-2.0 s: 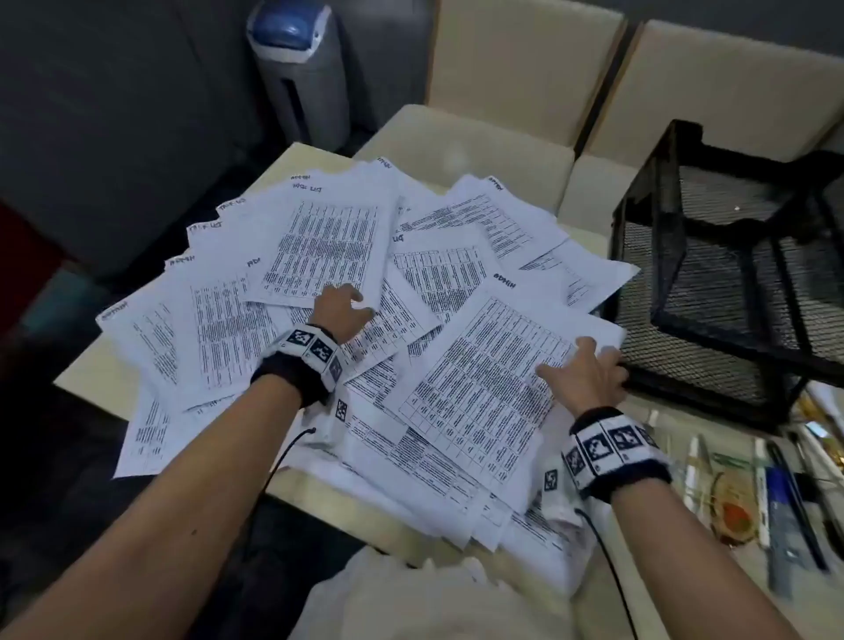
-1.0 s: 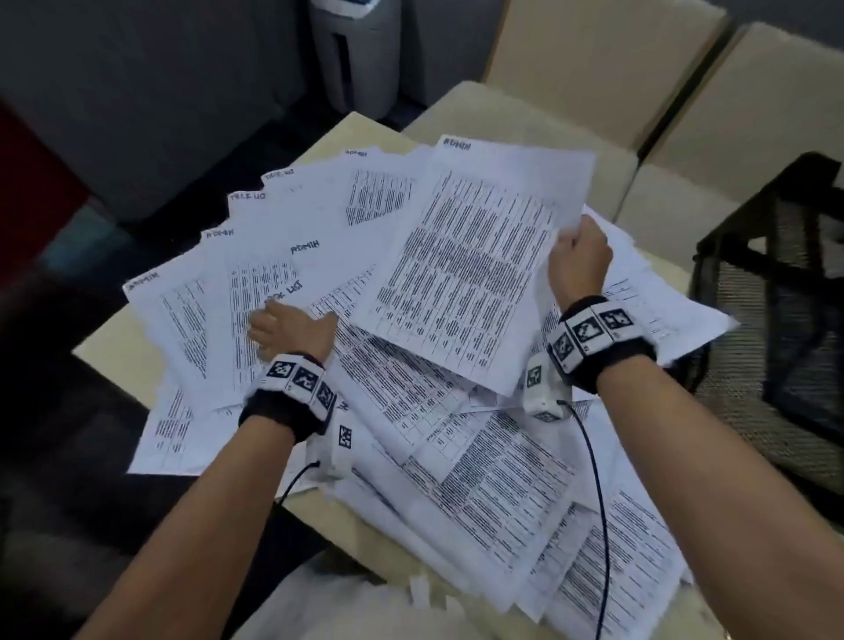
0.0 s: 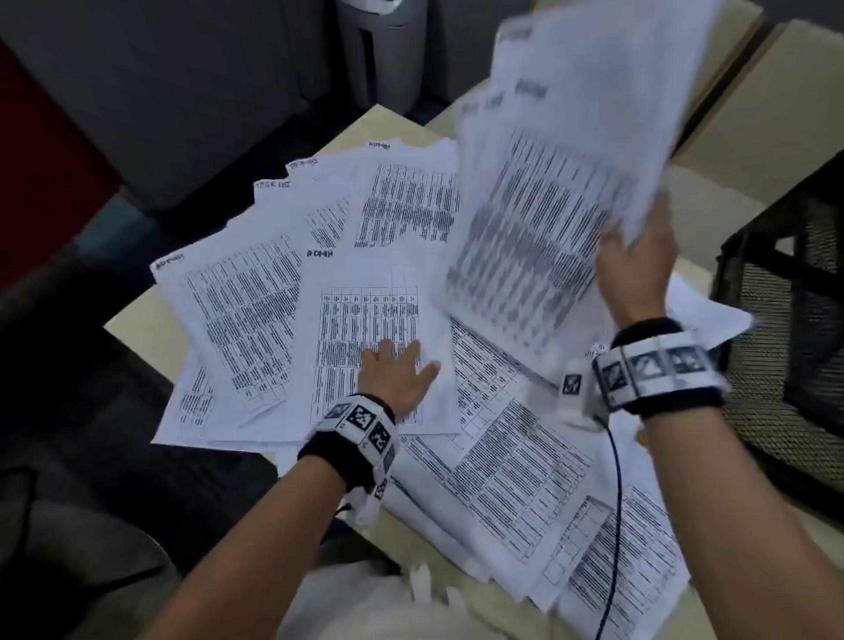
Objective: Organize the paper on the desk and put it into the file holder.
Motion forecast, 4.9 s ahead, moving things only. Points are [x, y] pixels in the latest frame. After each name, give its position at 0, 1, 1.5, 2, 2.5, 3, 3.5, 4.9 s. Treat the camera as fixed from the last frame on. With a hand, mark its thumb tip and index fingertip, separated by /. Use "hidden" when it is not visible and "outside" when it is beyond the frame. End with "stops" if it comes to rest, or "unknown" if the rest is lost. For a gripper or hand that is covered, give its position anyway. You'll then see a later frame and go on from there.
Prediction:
stack of printed sheets: [547, 211] [435, 355] [614, 238] [627, 362] [611, 357] outside outside hidden
left hand: [434, 362]/[413, 339] [398, 352]/[353, 365] [507, 244]/[460, 241] [558, 259]/[533, 212] [532, 340]/[520, 337] outside outside [336, 340]/[310, 319]
right hand: [616, 219]/[647, 183] [479, 347]/[486, 333] [663, 271]/[685, 284] [703, 302]/[777, 279] [645, 348]/[649, 348] outside outside [551, 253]/[549, 275]

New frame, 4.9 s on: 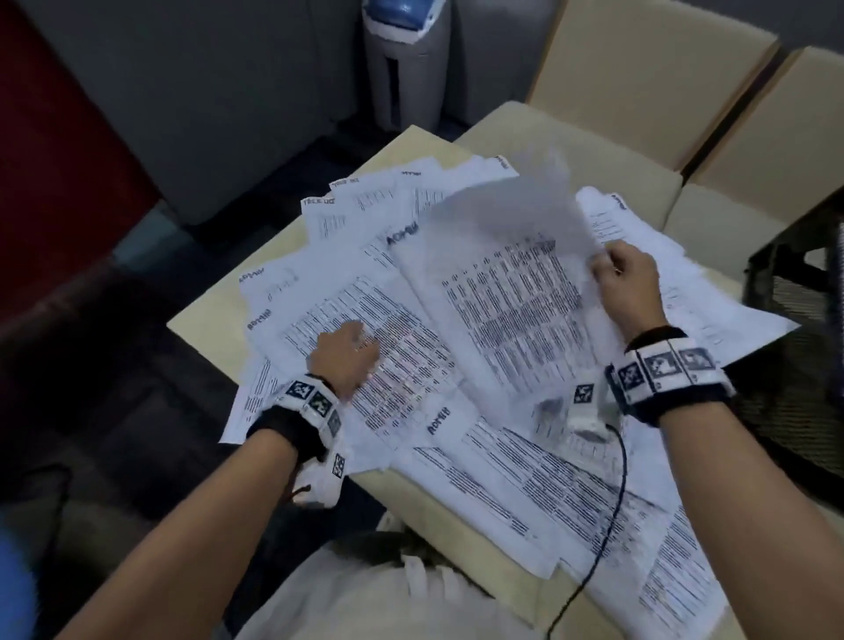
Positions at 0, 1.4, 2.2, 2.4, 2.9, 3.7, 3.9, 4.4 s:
stack of printed sheets: [508, 297] [378, 267] [425, 324] [417, 341] [445, 319] [476, 322] [467, 323] [481, 354]
left hand: [384, 340]/[356, 320] [304, 266]/[309, 275] [371, 291]/[341, 272] [365, 298]/[342, 256] [398, 266]/[394, 283] [401, 325]/[375, 298] [408, 315]/[392, 312] [442, 292]/[390, 297]
right hand: [591, 260]/[591, 280] [475, 345]/[457, 347] [500, 301]/[497, 280] [552, 299]/[575, 280] [509, 344]/[482, 313] [635, 314]/[641, 298] [536, 265]/[535, 253] [532, 300]/[568, 309]

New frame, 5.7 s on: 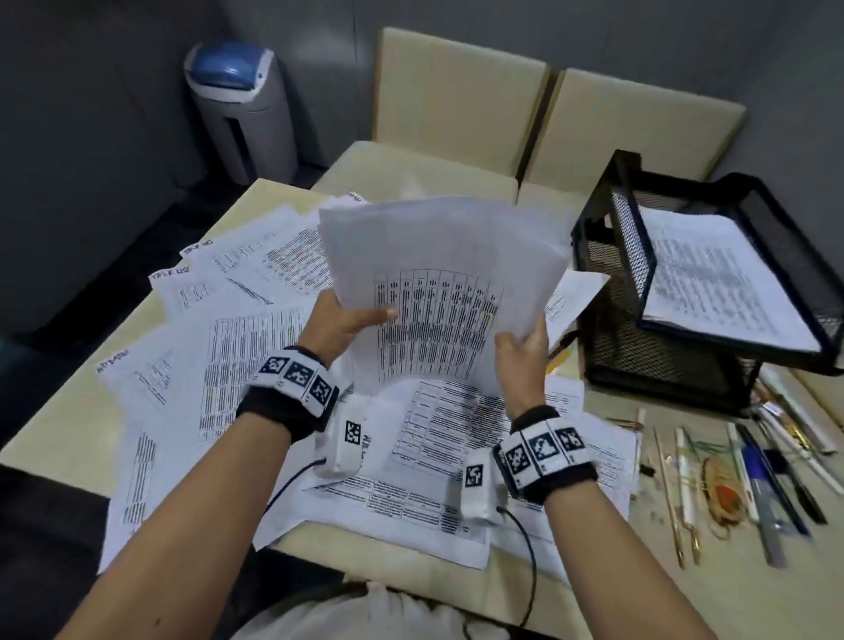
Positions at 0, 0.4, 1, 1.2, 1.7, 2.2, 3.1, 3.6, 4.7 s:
stack of printed sheets: [442, 297] [538, 215] [810, 203] [794, 190] [713, 268] [701, 275] stops
stack of printed sheets: hidden hidden hidden hidden hidden hidden [483, 316] [362, 363] [457, 305]
left hand: [398, 311]/[383, 282] [457, 203]/[460, 202] [782, 194]/[713, 171] [782, 221]/[704, 208] [679, 266]/[662, 257] [624, 247]/[616, 228] [359, 359]/[325, 343] [237, 416]/[219, 425] [290, 254]/[298, 257]
right hand: [499, 334]/[512, 299] [584, 303]/[605, 279] outside [825, 291]/[832, 262] [776, 302]/[797, 280] [736, 278]/[720, 255] [545, 312]/[541, 317] [391, 382]/[418, 380] [466, 340]/[473, 321]

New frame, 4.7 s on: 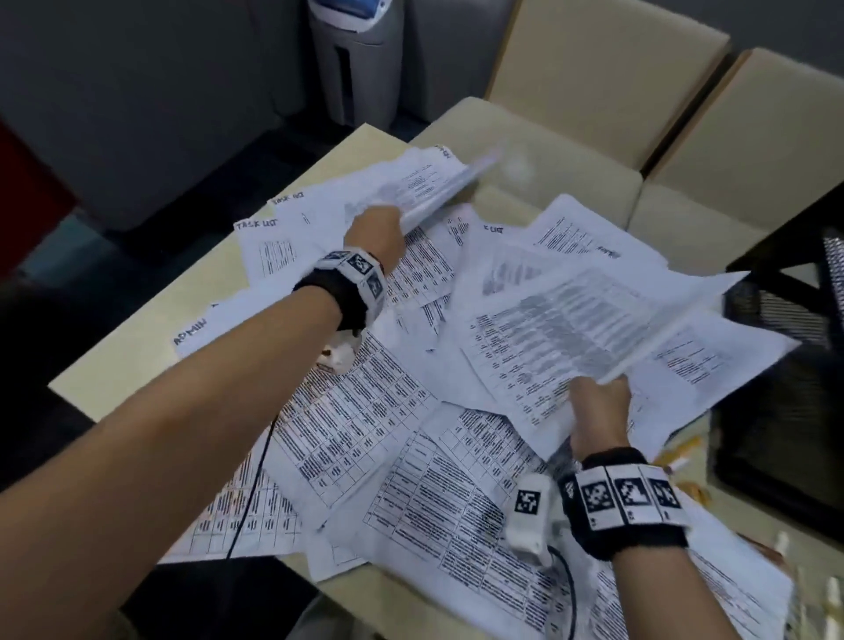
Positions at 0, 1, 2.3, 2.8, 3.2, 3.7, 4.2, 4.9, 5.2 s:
stack of printed sheets: [574, 337] [525, 191] [363, 355] [366, 374] [478, 267] [560, 354] [607, 349] [823, 497] [823, 484]
left hand: [390, 228]/[396, 233] [358, 392]/[312, 340] [276, 355]/[264, 358] [333, 348]/[276, 355] [402, 310]/[368, 316] [576, 338]/[544, 287] [593, 323]/[581, 333] [792, 471]/[770, 452] [799, 466]/[780, 441]
right hand: [574, 384]/[588, 360] [619, 250]/[631, 242] [468, 370]/[473, 360] [408, 388]/[417, 373] [556, 341]/[556, 352] [690, 392]/[738, 387] [731, 480]/[729, 452] outside outside

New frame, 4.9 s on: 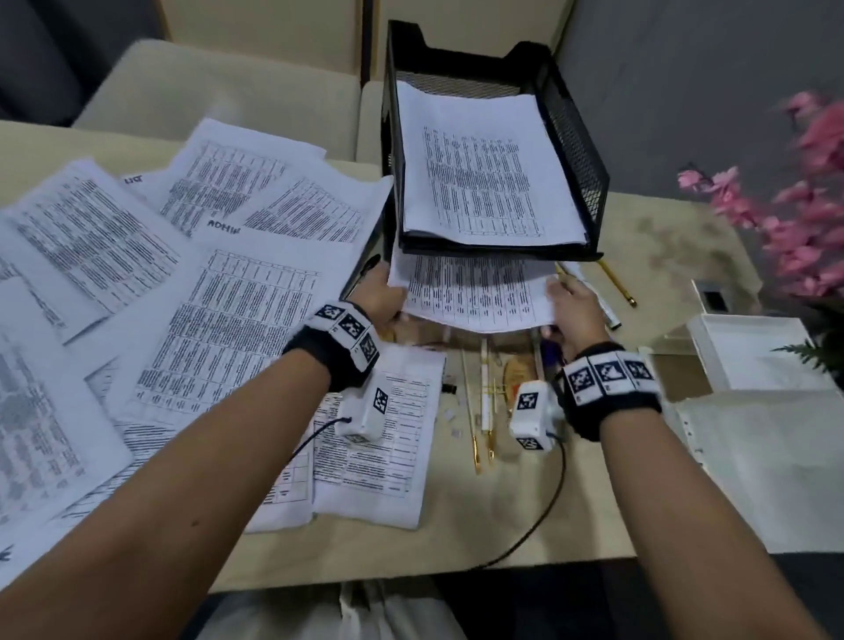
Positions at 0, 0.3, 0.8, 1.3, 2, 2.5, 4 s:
stack of printed sheets: [475, 288] [484, 279] [456, 250] stops
stack of printed sheets: [231, 323] [231, 323] [231, 323] [200, 275] outside outside outside
left hand: [405, 281]/[402, 274] [421, 275]/[416, 262] [166, 290]/[168, 282] [74, 352]/[24, 337] outside outside outside
right hand: [547, 285]/[535, 287] [542, 299]/[533, 287] [355, 314]/[346, 317] [288, 238]/[284, 234] [29, 385]/[39, 349] [1, 362]/[48, 313] [9, 214]/outside

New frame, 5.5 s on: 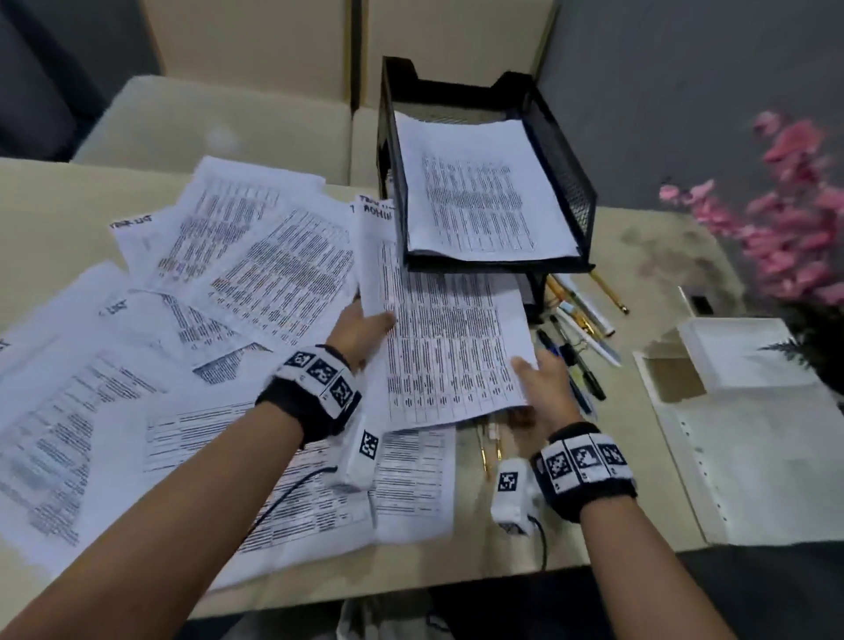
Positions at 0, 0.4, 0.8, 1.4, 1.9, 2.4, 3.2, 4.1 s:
stack of printed sheets: [446, 330] [474, 294] [446, 268] stops
stack of printed sheets: [283, 271] [283, 271] [283, 271] [286, 265] [263, 271] [192, 189] [206, 397] [87, 431]
single printed sheet: [411, 482] [411, 482] [411, 482] [411, 482] [411, 482] [411, 482] [411, 482] [243, 346]
left hand: [393, 313]/[382, 308] [415, 283]/[418, 275] [359, 267]/[362, 269] [204, 257]/[168, 246] [167, 263]/[131, 290] [140, 209]/[141, 218] [50, 415]/[58, 425] [2, 455]/outside
right hand: [514, 358]/[507, 348] [528, 287]/[524, 282] [509, 293]/[514, 291] [345, 289]/[339, 292] [337, 259]/[350, 249] [253, 212]/[288, 193] [284, 355]/[286, 348] [223, 243]/[224, 253]

